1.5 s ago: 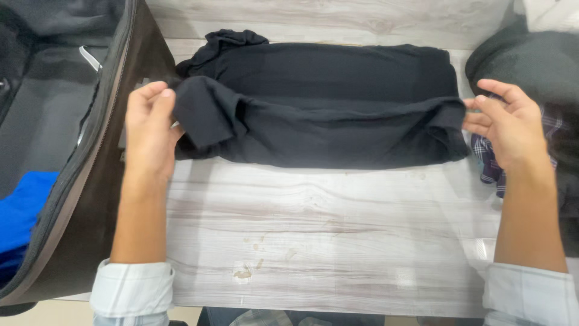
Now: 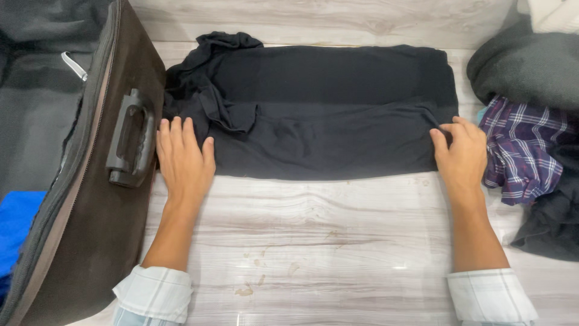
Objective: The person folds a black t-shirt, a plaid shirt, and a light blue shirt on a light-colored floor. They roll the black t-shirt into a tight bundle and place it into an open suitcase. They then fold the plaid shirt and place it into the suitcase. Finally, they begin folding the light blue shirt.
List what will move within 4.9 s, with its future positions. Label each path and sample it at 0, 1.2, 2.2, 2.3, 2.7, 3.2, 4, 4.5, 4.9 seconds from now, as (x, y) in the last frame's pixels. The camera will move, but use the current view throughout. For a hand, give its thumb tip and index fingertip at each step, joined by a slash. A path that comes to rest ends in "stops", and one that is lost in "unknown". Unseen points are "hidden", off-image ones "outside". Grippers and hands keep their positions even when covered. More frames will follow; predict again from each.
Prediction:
black t-shirt with orange print: (312, 112) (316, 114) (313, 119) (312, 119) (309, 121) (301, 121) (294, 121) (291, 123) (298, 123)
left hand: (208, 138)/(190, 121) (195, 138)/(183, 122) (217, 154)/(193, 130) (204, 151)/(189, 132) (181, 165)/(170, 135) (184, 148)/(174, 153) (170, 143)/(171, 133) (173, 150)/(177, 149) (184, 156)/(196, 150)
right hand: (434, 132)/(446, 126) (460, 98)/(465, 94) (392, 169)/(396, 120) (391, 159)/(398, 120) (314, 126)/(315, 112) (225, 117)/(228, 107) (298, 71)/(305, 50) (319, 121)/(312, 103) (324, 141)/(322, 131)

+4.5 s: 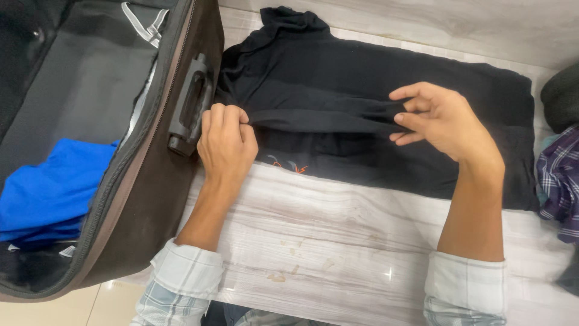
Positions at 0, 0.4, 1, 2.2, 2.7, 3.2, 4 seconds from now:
black t-shirt with orange print: (369, 115) (373, 117) (376, 118) (381, 119) (378, 129) (385, 149) (370, 148)
left hand: (238, 123)/(243, 122) (247, 131)/(262, 128) (272, 133)/(256, 152) (301, 160)/(293, 119) (308, 170)/(296, 130) (315, 161)/(296, 116) (294, 53)/(277, 35)
right hand: (398, 118)/(392, 98) (395, 140)/(392, 129) (393, 157)/(405, 152) (358, 156)/(366, 117) (438, 164)/(465, 137) (456, 162)/(478, 141) (505, 106)/(519, 98)

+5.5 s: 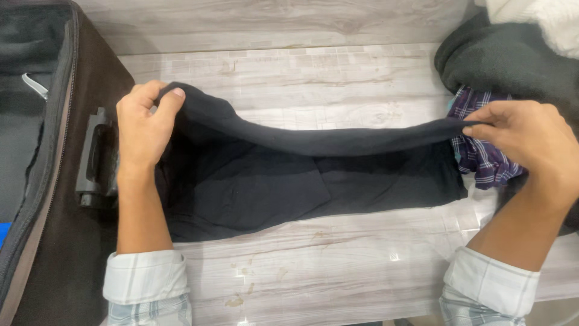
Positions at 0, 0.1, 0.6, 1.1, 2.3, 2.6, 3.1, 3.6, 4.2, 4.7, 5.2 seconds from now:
black t-shirt with orange print: (312, 168) (310, 174) (312, 177) (308, 179) (301, 173) (267, 142) (267, 141) (268, 141) (308, 140) stops
left hand: (180, 94)/(176, 96) (192, 115)/(180, 129) (215, 155)/(196, 166) (296, 195)/(285, 185) (321, 202)/(309, 151) (272, 169)/(258, 123) (268, 156)/(257, 124) (271, 160)/(258, 124) (300, 180)/(289, 133) (267, 149)/(262, 116) (175, 130)/(173, 106)
right hand: (473, 133)/(473, 123) (471, 147)/(470, 137) (458, 139)/(485, 152) (410, 175)/(417, 165) (397, 138)/(402, 137) (399, 126)/(400, 121) (386, 132)/(384, 118) (363, 121)/(360, 110) (375, 133)/(384, 106) (341, 143)/(346, 116) (229, 166)/(236, 158)

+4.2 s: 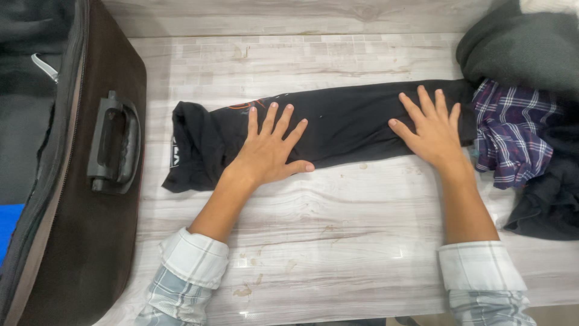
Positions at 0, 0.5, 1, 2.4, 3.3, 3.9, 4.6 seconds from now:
black t-shirt with orange print: (321, 129) (323, 130) (322, 133) (315, 135) (307, 132) (312, 135) (320, 134)
left hand: (312, 170)/(302, 121) (280, 137)/(275, 102) (186, 113)/(183, 89) (170, 153)/(181, 141) (200, 143)/(195, 146) (211, 145)/(203, 144) (213, 133)/(203, 121)
right hand: (391, 124)/(402, 96) (357, 133)/(363, 105) (241, 152)/(248, 144) (262, 153)/(279, 145) (261, 191)/(259, 186) (294, 91)/(288, 82) (257, 144)/(260, 113)

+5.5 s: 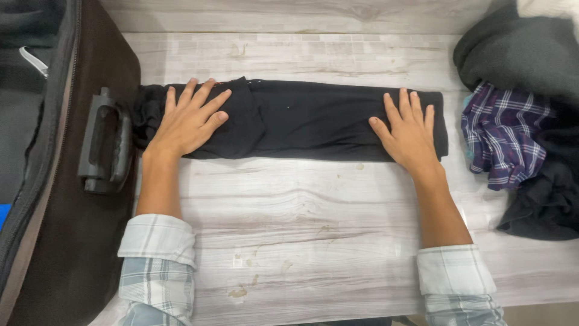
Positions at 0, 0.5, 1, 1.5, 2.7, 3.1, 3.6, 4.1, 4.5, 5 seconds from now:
black t-shirt with orange print: (291, 120) (288, 119) (291, 121) (296, 121) (296, 122) (275, 123) (274, 122) (273, 127) (260, 126) (276, 126)
left hand: (226, 114)/(227, 94) (271, 112)/(255, 80) (354, 167)/(345, 123) (428, 148)/(424, 106) (348, 151)/(329, 115) (338, 146)/(329, 111) (357, 164)/(352, 124) (360, 174)/(357, 128) (333, 129)/(329, 107) (295, 142)/(292, 117)
right hand: (371, 120)/(388, 96) (418, 124)/(448, 106) (429, 123)/(443, 114) (496, 107)/(467, 94) (434, 105)/(437, 78) (340, 135)/(344, 110) (380, 126)/(394, 117) (381, 122)/(388, 106) (364, 139)/(379, 105) (382, 123)/(380, 103)

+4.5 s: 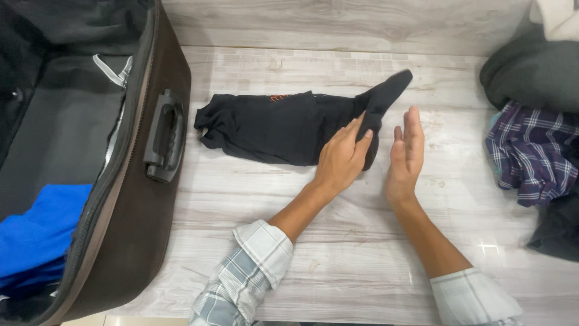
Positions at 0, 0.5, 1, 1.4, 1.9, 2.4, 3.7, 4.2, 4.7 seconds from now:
black t-shirt with orange print: (299, 129) (314, 129) (347, 132) (312, 130) (269, 126) (267, 126) (276, 129) (275, 152) (273, 155)
left hand: (367, 134)/(363, 114) (333, 142)/(330, 121) (276, 156)/(261, 135) (271, 149)/(262, 132) (226, 127)/(209, 109) (246, 142)/(241, 127) (205, 122)/(228, 113) (259, 136)/(234, 121) (257, 137)/(244, 125)
right hand: (397, 144)/(411, 114) (413, 131)/(411, 113) (483, 146)/(447, 115) (378, 113)/(398, 82) (231, 144)/(228, 124) (267, 135)/(269, 113) (273, 181)/(259, 168) (291, 122)/(305, 98) (285, 121)/(289, 106)

